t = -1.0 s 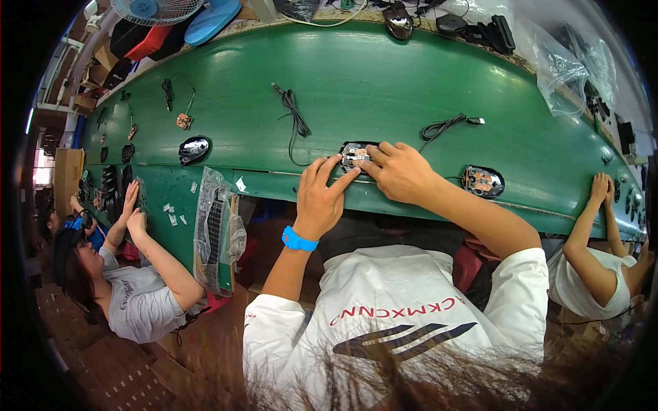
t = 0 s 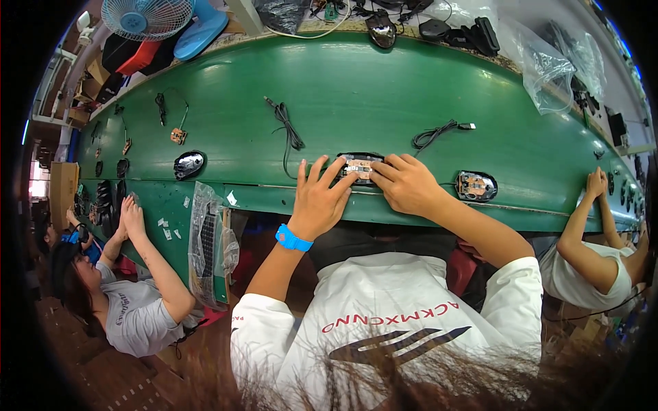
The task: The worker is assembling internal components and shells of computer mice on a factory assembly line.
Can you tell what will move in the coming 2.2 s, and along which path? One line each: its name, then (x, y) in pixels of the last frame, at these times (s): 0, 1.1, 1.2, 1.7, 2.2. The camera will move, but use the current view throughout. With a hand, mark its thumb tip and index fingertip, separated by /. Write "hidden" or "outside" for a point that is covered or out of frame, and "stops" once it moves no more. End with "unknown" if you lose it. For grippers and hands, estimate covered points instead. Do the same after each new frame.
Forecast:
black mouse base with circuit board: (360, 169) (365, 168) (365, 170) (358, 168) (350, 157)
left hand: (346, 191)/(355, 173) (350, 192)/(361, 174) (349, 192)/(360, 174) (349, 184)/(359, 171) (344, 170)/(353, 160)
right hand: (384, 187)/(374, 173) (390, 189)/(374, 172) (389, 189)/(373, 173) (372, 190)/(360, 173) (359, 179)/(362, 175)

